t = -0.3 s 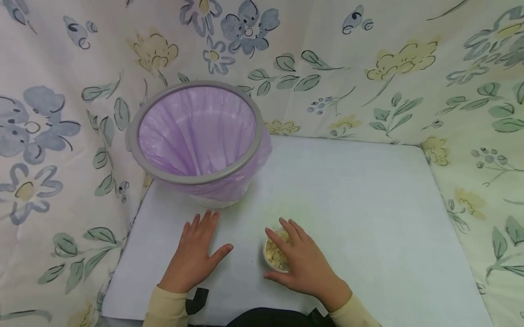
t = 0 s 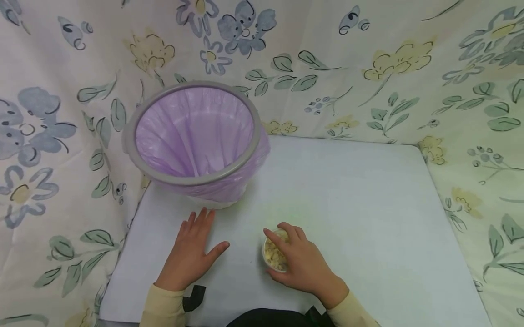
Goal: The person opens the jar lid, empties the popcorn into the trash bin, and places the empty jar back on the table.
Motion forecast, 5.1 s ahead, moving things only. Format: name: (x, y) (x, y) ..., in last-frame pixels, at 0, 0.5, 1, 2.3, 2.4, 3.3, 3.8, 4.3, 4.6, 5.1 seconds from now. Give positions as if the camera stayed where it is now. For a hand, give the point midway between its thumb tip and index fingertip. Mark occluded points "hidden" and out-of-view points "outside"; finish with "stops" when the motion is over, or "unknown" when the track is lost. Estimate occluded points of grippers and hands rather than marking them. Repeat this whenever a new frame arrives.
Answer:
clear plastic jar: (278, 251) (278, 235) (284, 230) (287, 239) (287, 238) (285, 233) (283, 224) (287, 234) (285, 227) (283, 227)
clear round jar lid: (280, 249) (294, 231) (298, 225) (302, 230) (303, 229) (300, 226) (300, 215) (299, 227) (308, 225) (333, 230)
yellow popcorn: (276, 253) (277, 235) (281, 233) (283, 240) (283, 239) (284, 235) (281, 225) (285, 235) (282, 229) (283, 228)
left hand: (220, 228) (246, 230) (287, 234) (297, 235) (297, 233) (293, 232) (292, 222) (293, 233) (289, 230) (285, 229)
right hand: (265, 252) (282, 226) (289, 218) (284, 226) (286, 226) (285, 228) (284, 203) (282, 226) (292, 227) (313, 225)

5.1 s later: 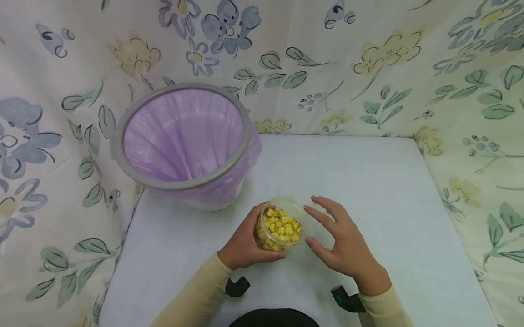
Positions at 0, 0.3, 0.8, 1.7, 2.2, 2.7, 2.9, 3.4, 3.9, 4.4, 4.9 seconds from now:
clear plastic jar: (278, 226) (275, 223) (276, 224) (274, 227) (269, 227) (265, 226) (264, 226) (266, 226) (213, 183) (168, 130) (163, 132)
clear round jar lid: (324, 229) (342, 232) (346, 238) (342, 242) (346, 244) (346, 244) (346, 244) (346, 244) hidden hidden hidden
yellow popcorn: (278, 228) (275, 225) (275, 227) (273, 229) (269, 228) (265, 227) (265, 227) (266, 228) (217, 187) (169, 137) (160, 136)
left hand: (279, 229) (275, 227) (274, 229) (272, 231) (269, 231) (265, 229) (264, 229) (265, 229) (212, 189) (169, 134) (163, 128)
right hand: (306, 224) (324, 222) (331, 230) (327, 234) (297, 181) (244, 153) (243, 151) (240, 150) stops

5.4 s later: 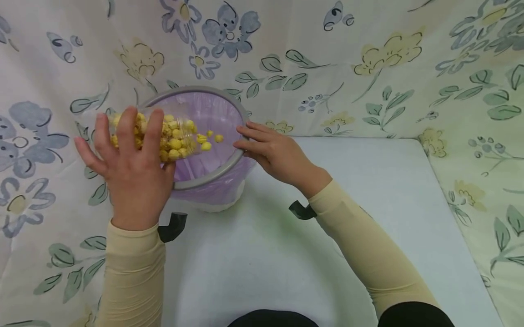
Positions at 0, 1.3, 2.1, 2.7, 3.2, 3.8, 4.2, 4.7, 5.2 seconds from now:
clear plastic jar: (161, 136) (167, 135) (178, 136) (181, 137) (181, 135) (176, 135) (176, 133) (183, 135) (210, 144)
yellow popcorn: (168, 138) (177, 139) (189, 147) (196, 151) (196, 146) (189, 150) (196, 147) hidden hidden
left hand: (156, 129) (169, 125) (177, 131) (177, 129) (177, 127) (170, 125) (174, 123) (181, 130) (203, 148)

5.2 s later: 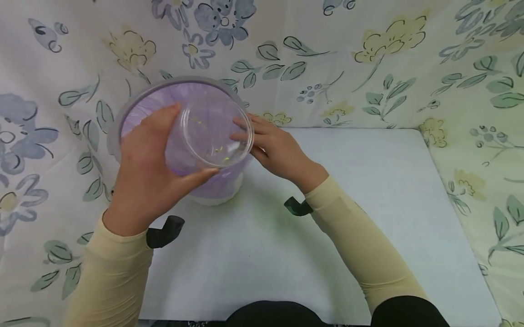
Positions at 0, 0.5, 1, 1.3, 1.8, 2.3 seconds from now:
clear plastic jar: (205, 137) (214, 161) (250, 209) (257, 227) (265, 234) (269, 241)
left hand: (198, 142) (208, 168) (249, 214) (255, 228) (263, 237) (266, 245)

